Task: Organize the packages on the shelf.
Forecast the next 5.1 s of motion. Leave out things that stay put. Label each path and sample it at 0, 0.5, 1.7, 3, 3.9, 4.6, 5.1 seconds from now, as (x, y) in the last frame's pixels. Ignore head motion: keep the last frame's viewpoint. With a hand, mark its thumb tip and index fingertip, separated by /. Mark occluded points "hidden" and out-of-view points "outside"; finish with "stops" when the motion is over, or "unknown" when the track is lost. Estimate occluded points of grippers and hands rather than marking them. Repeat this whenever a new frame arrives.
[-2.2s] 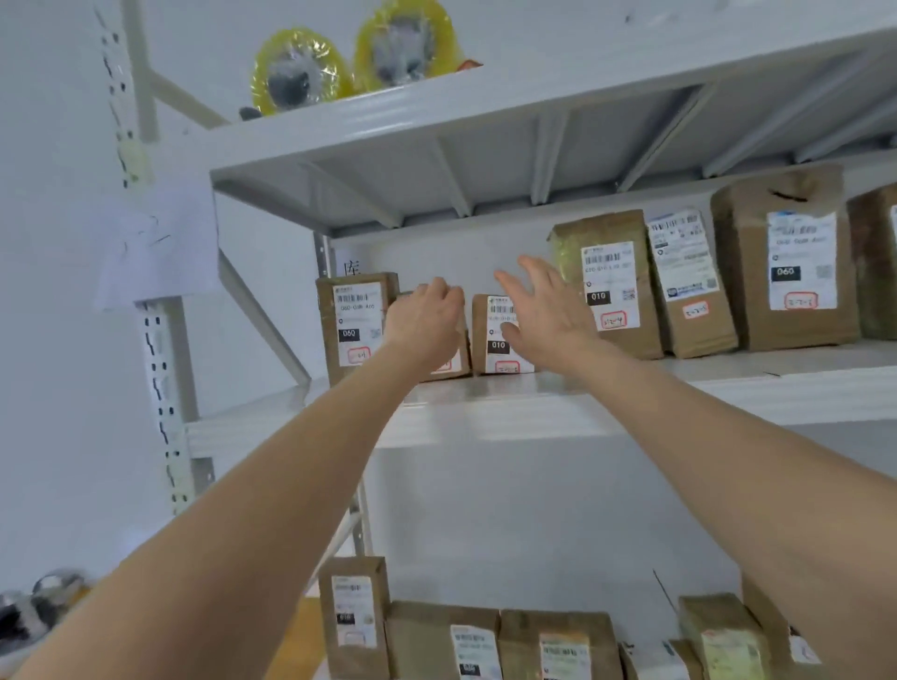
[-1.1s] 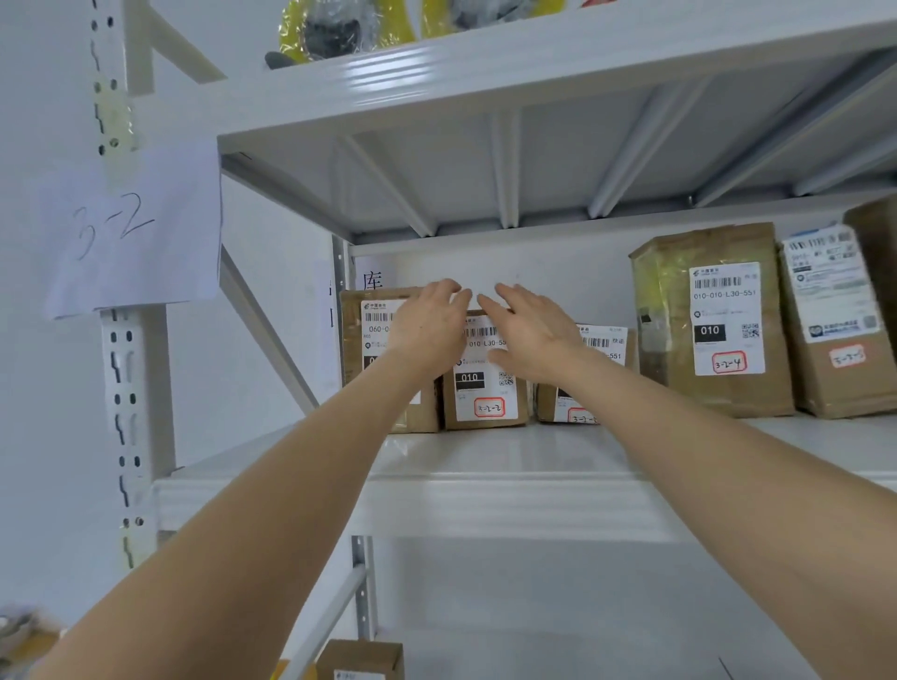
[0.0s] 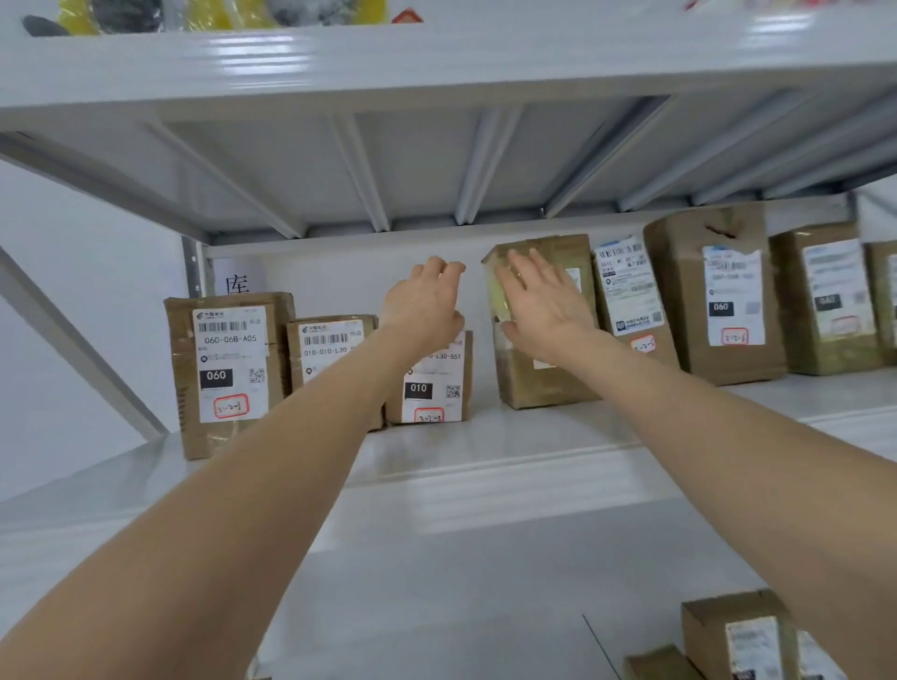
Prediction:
yellow-taped cardboard box labeled 3-2-4: (547, 322) (545, 325) (519, 328) (513, 326) (487, 329) stops
narrow cardboard box labeled 3-2-5: (635, 304) (638, 323) (617, 323) (598, 323) (614, 312) stops
tall torn cardboard box labeled 3-2-6: (719, 296) (719, 296) (719, 296) (719, 296) (680, 304) (671, 309) (649, 310)
narrow taped box labeled 3-2-7: (824, 299) (824, 299) (824, 299) (824, 299) (824, 299) (810, 303) (760, 308)
left hand: (453, 305)/(457, 257) (568, 274)/(557, 215) (536, 274)/(536, 230) (526, 274)/(526, 231) (798, 286)/(774, 233) (779, 240)/(741, 196) (750, 233)/(720, 195)
right hand: (505, 314)/(501, 253) (601, 288)/(609, 224) (580, 297)/(592, 238) (590, 328)/(611, 286) (839, 304)/(871, 234) (786, 257)/(798, 223) (746, 260)/(749, 225)

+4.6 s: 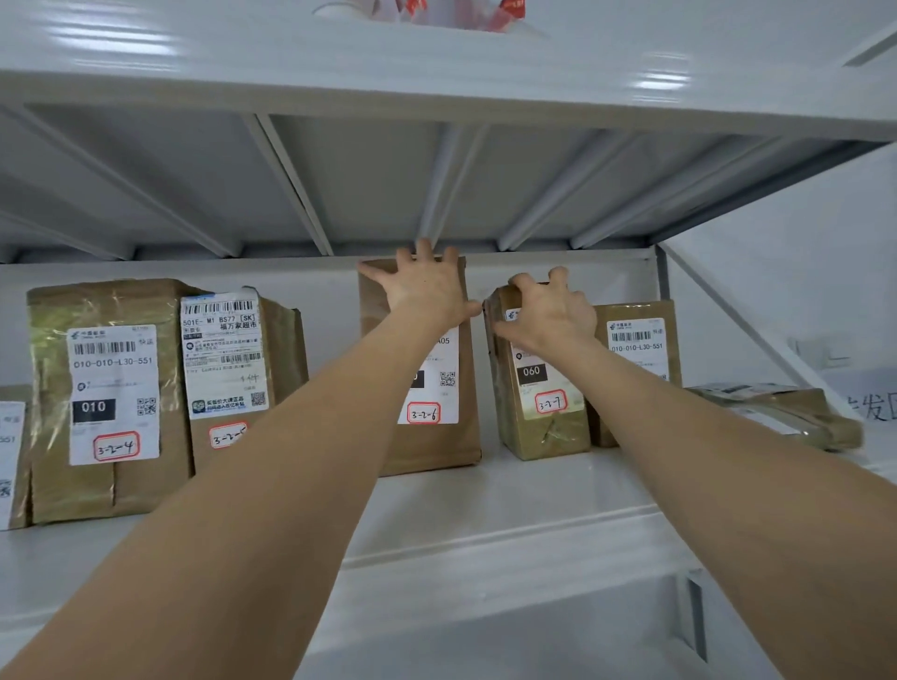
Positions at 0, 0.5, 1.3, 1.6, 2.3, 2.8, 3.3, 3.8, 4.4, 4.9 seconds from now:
tall torn cardboard box labeled 3-2-6: (421, 367) (374, 372) (354, 372) (353, 372) (334, 367) stops
narrow taped box labeled 3-2-7: (540, 370) (476, 375) (446, 376) stops
small cardboard box labeled 3-2-8: (638, 362) (638, 362) (638, 362) (638, 362) (638, 362) (635, 373) (563, 382) (537, 384) stops
flat taped parcel labeled 3-2-9: (757, 419) (757, 419) (757, 419) (757, 419) (757, 419) (757, 419) (757, 419) (757, 419) (757, 419) (650, 426)
left hand: (480, 299)/(448, 247) (438, 291)/(415, 244) (403, 290)/(391, 250) (397, 281)/(388, 251) (592, 312)/(581, 266) (615, 335)/(608, 271) (543, 334)/(540, 306) (527, 337)/(520, 304) (537, 344)/(535, 298) (773, 442)/(690, 389)
right hand: (494, 319)/(516, 281) (436, 321)/(454, 281) (407, 338)/(433, 280) (415, 346)/(441, 277) (656, 319)/(662, 264) (655, 343)/(691, 280) (592, 342)/(582, 302) (571, 361)/(553, 301) (606, 360)/(600, 300) (746, 391)/(733, 348)

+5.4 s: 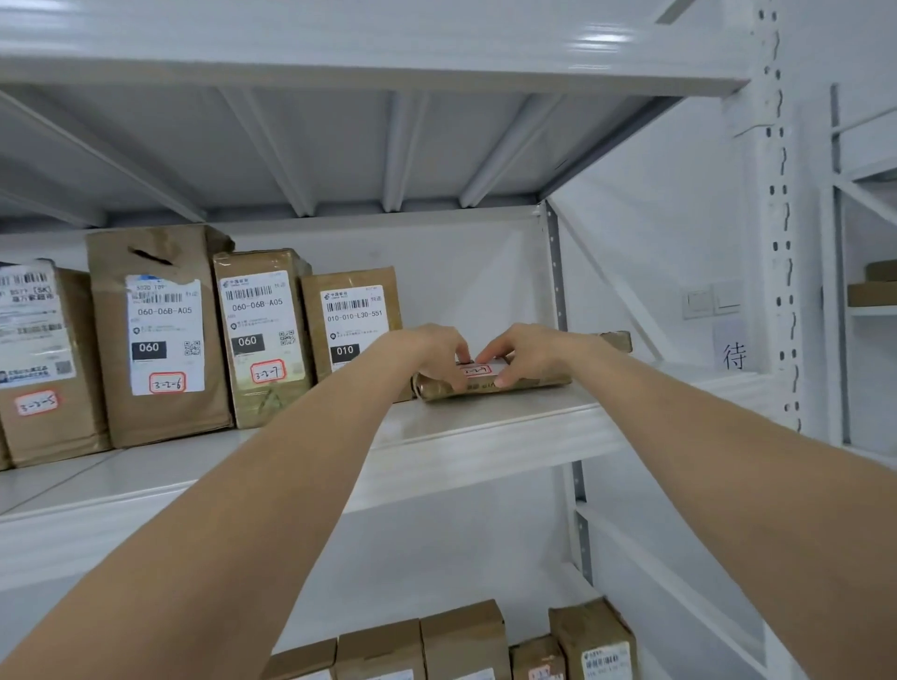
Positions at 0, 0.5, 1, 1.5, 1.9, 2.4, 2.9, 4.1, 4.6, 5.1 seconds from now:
flat taped parcel labeled 3-2-9: (484, 379) (500, 370) (505, 372) (511, 373) (497, 372) (499, 372) (499, 371) stops
small flat cardboard parcel: (603, 345) (577, 354) (587, 354) (607, 358) (595, 351) (596, 346) (580, 357) (588, 356) stops
left hand: (465, 391)/(465, 362) (551, 353)/(527, 321) (558, 339)/(547, 339) (570, 340)/(577, 336) (505, 378)/(527, 352) (504, 380)/(533, 364) (511, 375)/(535, 367) (487, 380)/(484, 381) stops
right hand: (496, 385)/(475, 362) (567, 338)/(564, 313) (596, 347)/(594, 332) (629, 344)/(620, 341) (605, 357)/(582, 350) (615, 360)/(579, 353) (601, 351)/(570, 355) (572, 361)/(569, 374) stops

